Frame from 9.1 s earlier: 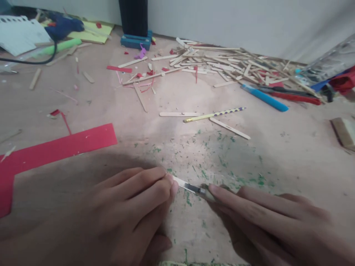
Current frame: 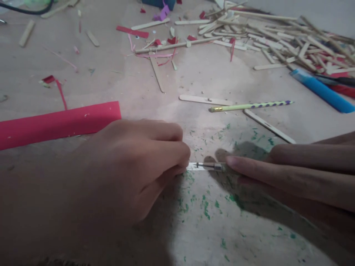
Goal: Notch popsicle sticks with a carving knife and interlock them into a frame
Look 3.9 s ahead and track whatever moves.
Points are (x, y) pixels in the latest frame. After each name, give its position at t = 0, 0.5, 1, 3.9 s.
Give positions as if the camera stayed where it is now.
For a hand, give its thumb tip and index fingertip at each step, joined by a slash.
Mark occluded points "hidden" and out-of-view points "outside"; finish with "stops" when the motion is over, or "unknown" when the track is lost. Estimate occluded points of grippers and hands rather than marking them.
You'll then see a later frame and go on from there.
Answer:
notched popsicle stick: (193, 167) (190, 167) (186, 167) (182, 166)

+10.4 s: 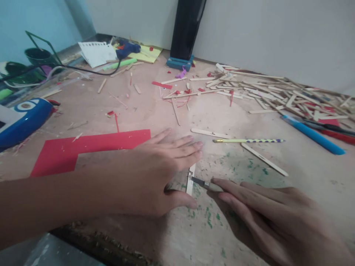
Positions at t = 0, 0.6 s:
right hand: (253, 196)/(239, 189) (253, 195)/(239, 182)

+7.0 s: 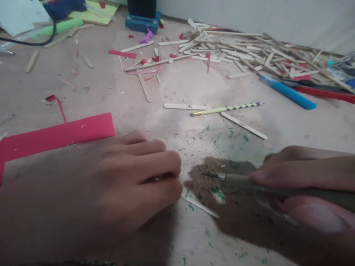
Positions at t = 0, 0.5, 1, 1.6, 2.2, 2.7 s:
carving knife: hidden hidden (218, 175) (211, 171) stops
notched popsicle stick: hidden (185, 203) (184, 184) (198, 114) (190, 117) (205, 125)
notched popsicle stick: (244, 126) (244, 126) (244, 126) (238, 138) (229, 155) (225, 164)

